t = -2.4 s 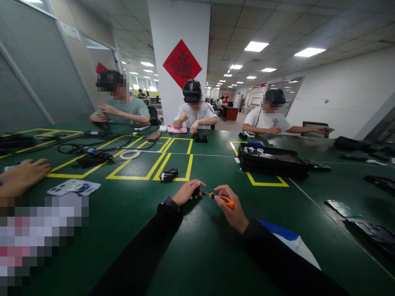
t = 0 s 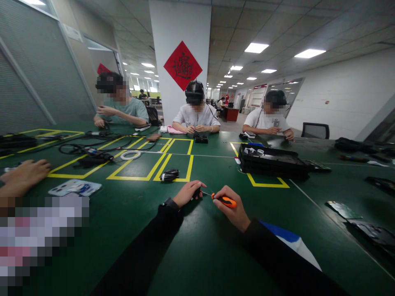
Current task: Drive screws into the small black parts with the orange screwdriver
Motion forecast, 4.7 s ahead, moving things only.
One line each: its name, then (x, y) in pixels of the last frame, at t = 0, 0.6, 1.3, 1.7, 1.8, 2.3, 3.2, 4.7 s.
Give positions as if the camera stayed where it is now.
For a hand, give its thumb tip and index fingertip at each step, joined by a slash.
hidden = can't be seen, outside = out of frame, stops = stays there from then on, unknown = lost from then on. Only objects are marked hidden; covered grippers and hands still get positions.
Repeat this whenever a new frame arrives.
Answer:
right hand: (218, 201)/(217, 200) (220, 203)/(217, 200) (222, 196)/(221, 194) (224, 203)/(221, 201) (224, 203)/(222, 202) (225, 191)/(220, 193) (217, 201)/(217, 200) (220, 194)/(220, 191)

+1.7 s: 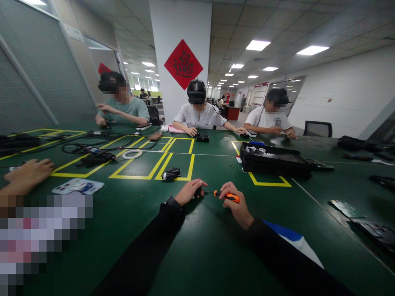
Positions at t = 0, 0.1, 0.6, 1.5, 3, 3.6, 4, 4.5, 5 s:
orange and black screwdriver: (222, 195) (222, 195) (221, 194) (219, 197) (220, 193) (216, 200) stops
right hand: (226, 202)/(222, 200) (226, 202)/(223, 201) (227, 190)/(222, 192) (219, 200)/(218, 199) (222, 193)/(221, 190) (218, 196)/(218, 204) (218, 200)/(214, 197) (220, 201)/(216, 195) (218, 199)/(215, 200)

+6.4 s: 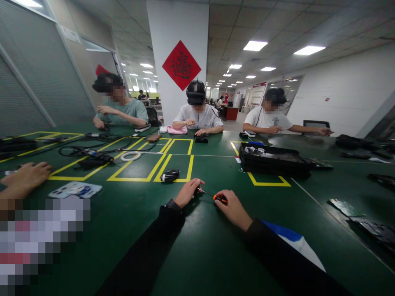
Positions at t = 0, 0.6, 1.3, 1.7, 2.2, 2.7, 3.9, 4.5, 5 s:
small black part with white band: (197, 191) (197, 191) (197, 191) (196, 191) (197, 191) (197, 191) (190, 188) (202, 196) (205, 199)
left hand: (200, 181)/(205, 185) (200, 181)/(205, 184) (200, 181)/(205, 184) (200, 181)/(205, 184) (201, 181)/(205, 184) (204, 187)/(207, 184) (195, 180)/(198, 178) (207, 185)/(212, 186) (211, 185)/(218, 191)

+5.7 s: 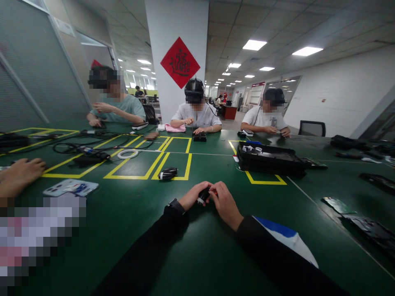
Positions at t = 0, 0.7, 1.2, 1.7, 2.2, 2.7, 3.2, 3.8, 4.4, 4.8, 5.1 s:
small black part with white band: (203, 196) (199, 184) (210, 189) (214, 184) (218, 183) (295, 185) (293, 182) stops
left hand: (207, 184)/(215, 187) (204, 186)/(204, 177) (213, 195)/(213, 176) (212, 190)/(208, 182) (213, 192)/(213, 181) (210, 188)/(209, 191) (208, 188)/(208, 194) (211, 206)/(208, 197) (212, 189)/(212, 193) (217, 192)/(216, 197) (217, 192)/(219, 189)
right hand: (213, 192)/(211, 193) (212, 196)/(211, 195) (214, 193)/(212, 183) (219, 188)/(222, 178) (220, 187)/(222, 176) (291, 187)/(296, 184) (298, 182)/(300, 181) (288, 169)/(282, 165) (220, 197)/(217, 195) (221, 196)/(218, 195) (231, 186)/(228, 186)

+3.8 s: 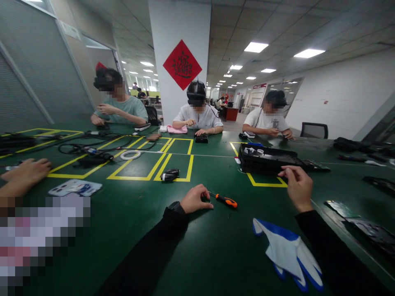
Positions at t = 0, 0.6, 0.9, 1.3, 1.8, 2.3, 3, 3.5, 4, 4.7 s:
left hand: (213, 208)/(210, 199) (214, 191)/(214, 195) (219, 194)/(218, 199) (220, 194)/(221, 191) (219, 201)/(221, 189) (219, 202)/(220, 188) (220, 202)/(220, 186) (219, 203)/(221, 188) (182, 175)/(181, 170) (177, 182)/(174, 178)
right hand: (290, 172)/(284, 167) (222, 199)/(219, 197) (223, 198)/(220, 197) (233, 188)/(230, 188) (310, 188)/(310, 186) (303, 187)/(303, 186) (300, 185)/(299, 184) (296, 185)/(303, 181) (254, 173)/(250, 171) (230, 195)/(228, 192)

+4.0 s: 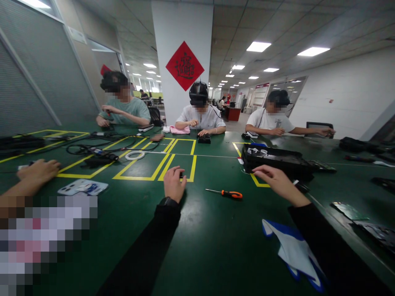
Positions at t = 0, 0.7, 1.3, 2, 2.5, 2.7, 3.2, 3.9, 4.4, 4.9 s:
small black part with white band: (180, 176) (178, 180) (187, 174) (199, 180) (200, 181) (202, 183) stops
left hand: (186, 176)/(185, 171) (181, 182)/(178, 178) (191, 176)/(188, 169) (204, 180)/(204, 175) (206, 182)/(207, 177) (208, 183)/(209, 179) (208, 184)/(209, 175) (209, 185)/(209, 180) (209, 184)/(208, 183) (209, 186)/(209, 184)
right hand: (258, 173)/(254, 172) (234, 196)/(232, 193) (228, 190)/(227, 188) (226, 193)/(225, 192) (224, 196)/(223, 192) (227, 192)/(223, 199) (223, 198)/(221, 193) (225, 194)/(221, 197) stops

